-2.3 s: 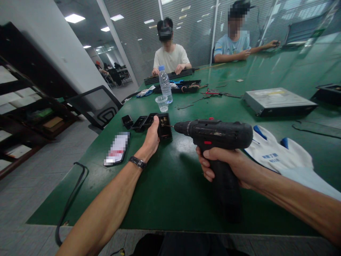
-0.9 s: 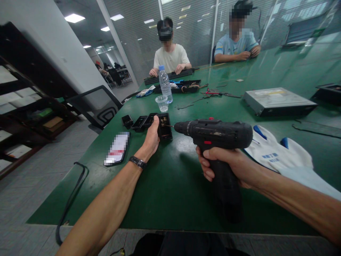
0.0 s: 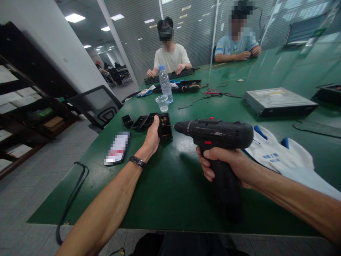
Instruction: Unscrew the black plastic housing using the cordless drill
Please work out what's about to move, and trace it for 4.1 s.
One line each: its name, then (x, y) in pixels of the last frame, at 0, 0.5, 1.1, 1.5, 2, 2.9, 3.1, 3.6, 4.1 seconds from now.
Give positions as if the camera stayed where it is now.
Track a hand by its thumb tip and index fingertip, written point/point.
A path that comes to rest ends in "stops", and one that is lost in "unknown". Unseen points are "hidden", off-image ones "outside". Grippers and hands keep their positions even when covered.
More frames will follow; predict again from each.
right hand: (203, 156)/(201, 155) (203, 157)/(201, 156) (203, 157)/(199, 156) (203, 156)/(193, 152) (203, 155)/(198, 155) stops

